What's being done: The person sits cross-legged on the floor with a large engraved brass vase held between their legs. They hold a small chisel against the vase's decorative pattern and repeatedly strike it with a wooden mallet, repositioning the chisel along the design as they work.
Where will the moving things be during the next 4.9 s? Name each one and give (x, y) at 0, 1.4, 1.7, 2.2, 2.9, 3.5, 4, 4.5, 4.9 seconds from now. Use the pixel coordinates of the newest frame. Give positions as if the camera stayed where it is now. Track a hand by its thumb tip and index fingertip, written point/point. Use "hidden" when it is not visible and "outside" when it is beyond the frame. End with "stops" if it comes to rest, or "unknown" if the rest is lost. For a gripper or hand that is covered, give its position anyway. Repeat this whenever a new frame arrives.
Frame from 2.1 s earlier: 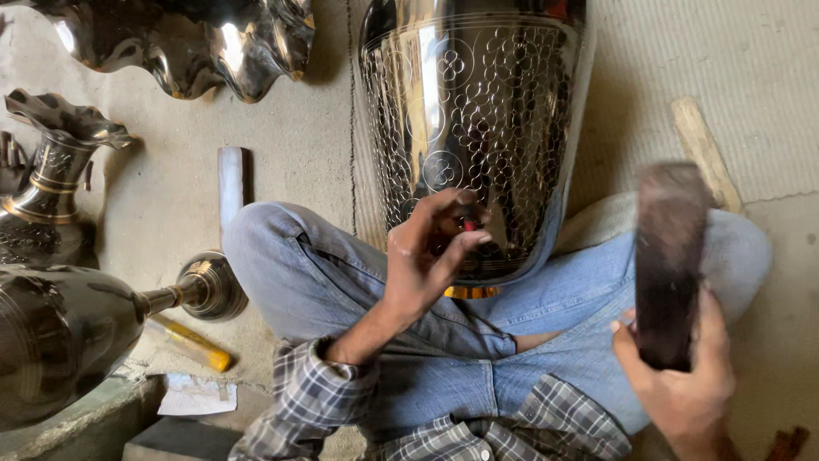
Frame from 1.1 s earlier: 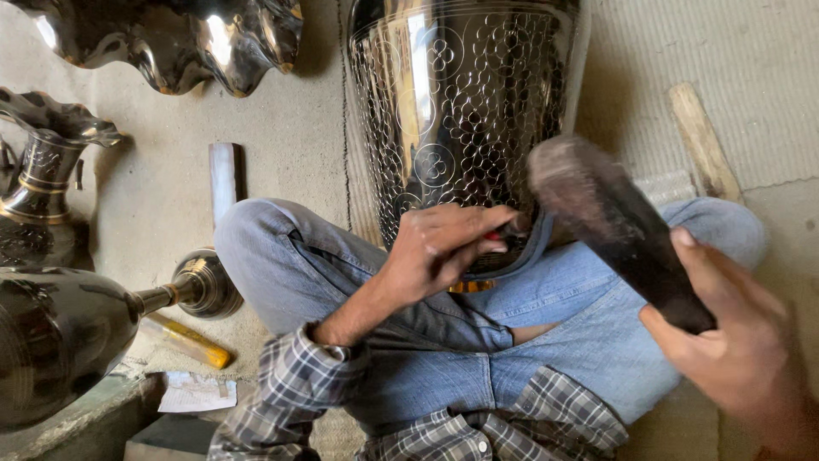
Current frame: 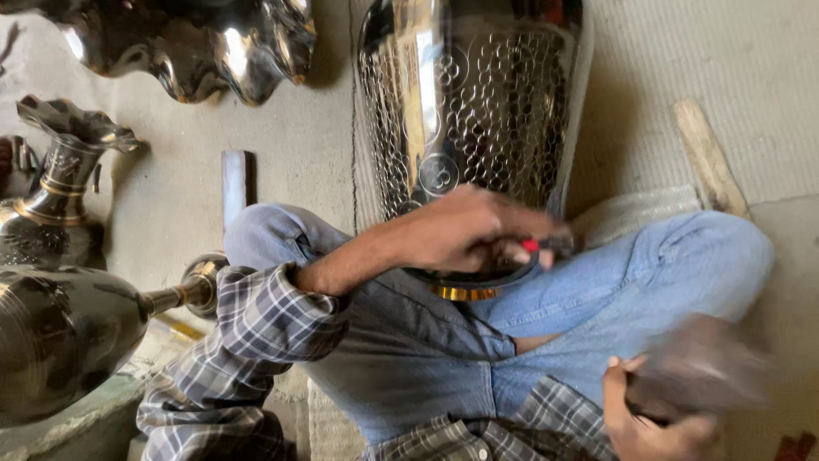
small chisel with red band: (532, 246) (524, 265) (523, 268) (449, 245) hidden hidden (518, 280) (532, 265) (527, 265)
dark wooden mallet: (691, 371) (711, 369) (601, 288) (593, 265) (531, 267) (596, 279) (605, 313) (673, 319) (689, 316)
left hand: (514, 265)/(559, 250) (501, 266)/(538, 267) (496, 252)/(540, 251) (467, 253)/(444, 220) (464, 276)/(435, 251) (493, 257)/(522, 242) (492, 286)/(511, 284) (510, 270)/(565, 264) (499, 268)/(559, 258)
right hand: (613, 366)/(640, 368) (615, 365)/(738, 362) (606, 356)/(663, 333) (626, 313)/(664, 276) (648, 299)/(570, 273) (650, 341)/(664, 283) (600, 359)/(645, 323) (610, 360)/(690, 327) (625, 353)/(703, 312)

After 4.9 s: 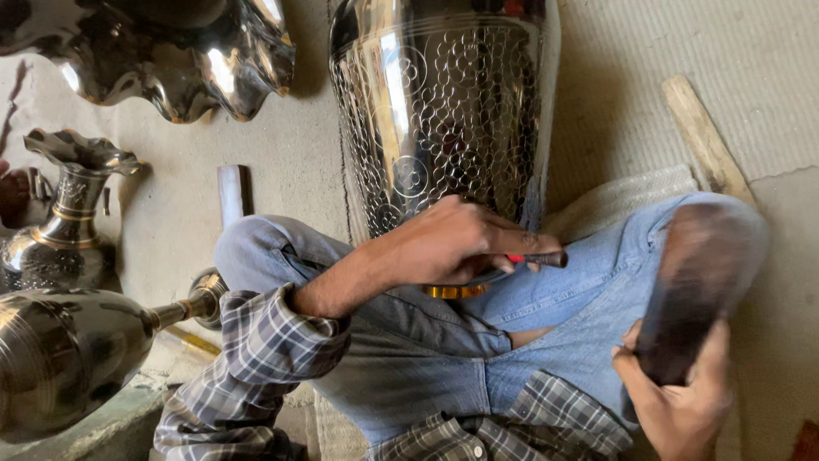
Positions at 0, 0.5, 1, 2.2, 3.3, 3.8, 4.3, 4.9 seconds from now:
small chisel with red band: (520, 259) (502, 245) (493, 241) (512, 257) (529, 270) (524, 260) (480, 218) (493, 228)
dark wooden mallet: (691, 301) (711, 256) (592, 258) (591, 280) (612, 321) (645, 314) (702, 326) (763, 228)
left hand: (492, 264)/(550, 250) (469, 255)/(513, 221) (482, 247)/(495, 218) (483, 257)/(535, 242) (516, 291)/(572, 275) (496, 274)/(566, 251) (484, 229)/(491, 185) (481, 239)/(497, 206)
right hand: (628, 343)/(704, 296) (650, 328)/(731, 274) (638, 319)/(637, 249) (610, 336)/(643, 285) (574, 379)/(656, 330) (590, 372)/(684, 321) (617, 340)/(653, 333) (667, 303)/(732, 256)

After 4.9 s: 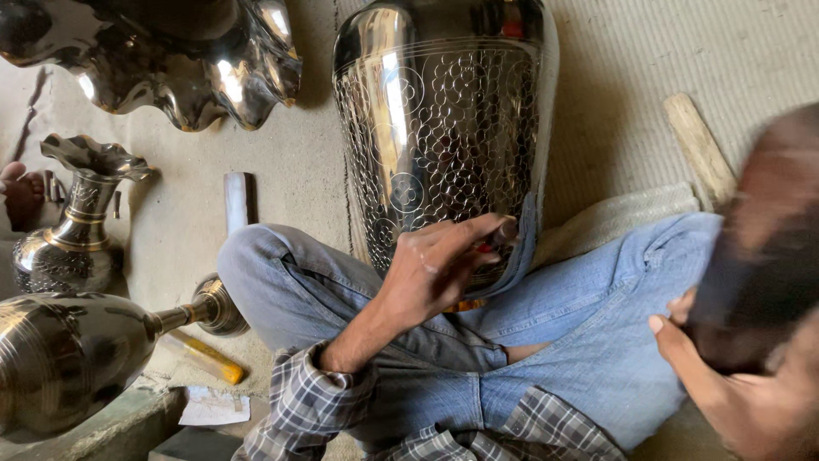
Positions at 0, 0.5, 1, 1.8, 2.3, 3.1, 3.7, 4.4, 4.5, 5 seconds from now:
small chisel with red band: (491, 242) (465, 264) (440, 285) (440, 285) (440, 285) (520, 260) (518, 264) (475, 244) (456, 220) (521, 259)
dark wooden mallet: (761, 250) (573, 261) (578, 266) (548, 256) (548, 254) (652, 286) (634, 313) (592, 270) (640, 280) (694, 320)
left hand: (479, 252)/(495, 221) (466, 264)/(473, 242) (462, 274)/(454, 255) (458, 284)/(410, 256) (459, 272)/(451, 256) (479, 261)/(540, 240) (482, 262)/(544, 245) (470, 248)/(480, 217) (464, 238)/(469, 201) (512, 264)/(557, 245)
right hand: (664, 322)/(730, 277) (660, 305)/(644, 246) (676, 304)/(641, 239) (664, 311)/(641, 245) (672, 289)/(587, 244) (624, 345)/(690, 286) (631, 358)/(664, 300) (650, 335)/(658, 276) (645, 333)/(694, 286) (610, 388)/(651, 360)

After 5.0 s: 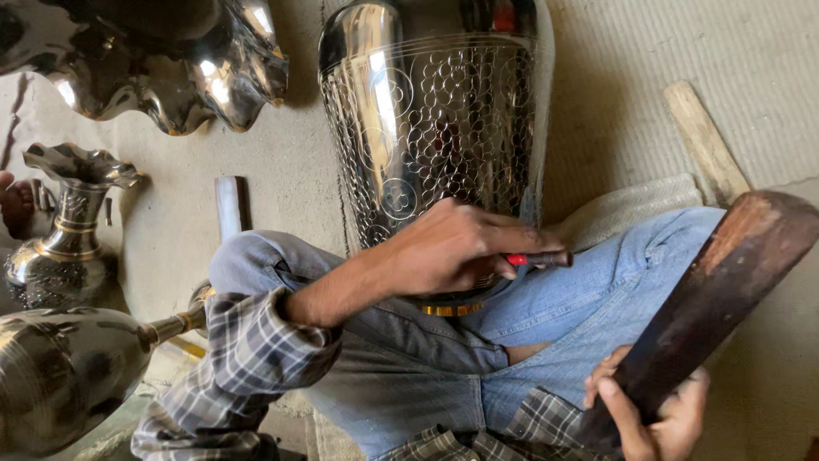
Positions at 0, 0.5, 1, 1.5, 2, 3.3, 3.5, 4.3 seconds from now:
small chisel with red band: (520, 259) (524, 278) (532, 270) (528, 285) (523, 262) (432, 279) (429, 263) (509, 252)
dark wooden mallet: (697, 314) (601, 322) (606, 334) (684, 360) (679, 314) (567, 250) (574, 249) (629, 277)
left hand: (511, 263)/(556, 244) (515, 289)/(566, 279) (520, 293)/(577, 284) (514, 297)/(570, 293) (502, 262)/(557, 251) (456, 262)/(435, 238) (456, 247)/(436, 212) (486, 251)/(532, 237)
right hand: (613, 384)/(654, 355) (580, 397)/(641, 356) (552, 394)/(618, 353) (562, 387)/(643, 349) (590, 376)/(661, 330) (701, 295)/(618, 230) (681, 300)/(633, 215) (646, 341)/(699, 288)

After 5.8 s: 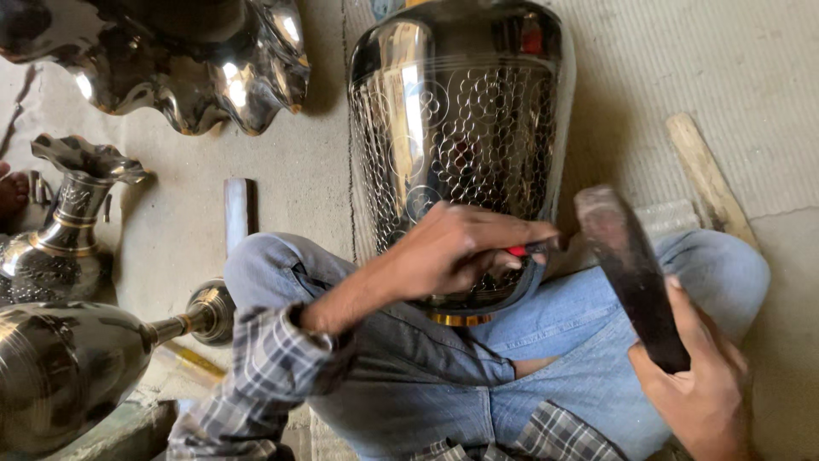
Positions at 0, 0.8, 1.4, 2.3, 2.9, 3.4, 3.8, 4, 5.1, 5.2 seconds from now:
small chisel with red band: (520, 250) (477, 247) (333, 210) (615, 157) (484, 237) (513, 249) (514, 255) (507, 250) stops
dark wooden mallet: (633, 278) (607, 246) (763, 337) (790, 355) (768, 355) (812, 382) (666, 274) (640, 260) (718, 229) (631, 250)
left hand: (504, 250)/(545, 229) (482, 251)/(485, 218) (351, 206)/(307, 179) (651, 192)/(657, 119) (492, 260)/(494, 204) (514, 263)/(540, 230) (515, 260)/(540, 232) (507, 254)/(523, 224) (503, 266)/(505, 231) (509, 265)/(515, 231)
right hand: (645, 337)/(675, 290) (687, 305)/(634, 248) (703, 329)/(719, 339) (745, 332)/outside (701, 339)/(749, 320) (737, 355)/(764, 374) (728, 350)/(756, 296) (716, 329)/(710, 260) (710, 318)/(705, 242) (694, 322)/(692, 233)

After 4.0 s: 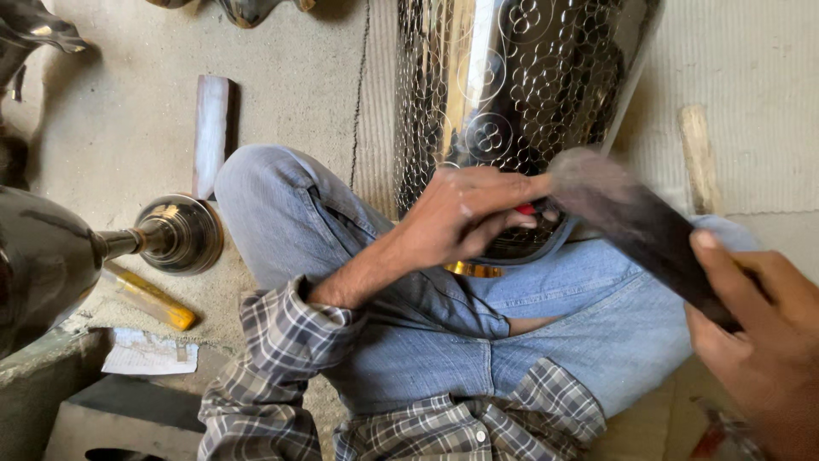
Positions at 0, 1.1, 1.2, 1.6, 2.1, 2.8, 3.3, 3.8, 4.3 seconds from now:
small chisel with red band: (526, 209) (519, 212) (519, 212) (538, 226) (547, 254) (560, 232) (535, 228) (537, 238) (498, 213)
dark wooden mallet: (642, 237) (724, 217) (640, 227) (656, 251) (728, 312) (712, 315) (767, 315) (736, 274) (718, 192)
left hand: (520, 214)/(554, 184) (519, 225)/(534, 188) (521, 225)/(541, 190) (522, 225)/(566, 210) (536, 260)/(577, 252) (548, 236)/(591, 229) (522, 235)/(568, 217) (511, 219)/(566, 221) (500, 225)/(507, 194)
right hand: (692, 307)/(716, 244) (690, 296)/(715, 227) (679, 298)/(709, 217) (674, 316)/(729, 250) (632, 333)/(687, 324) (633, 319)/(726, 315) (690, 319)/(736, 320) (660, 298)/(709, 274) (676, 276)/(700, 209)

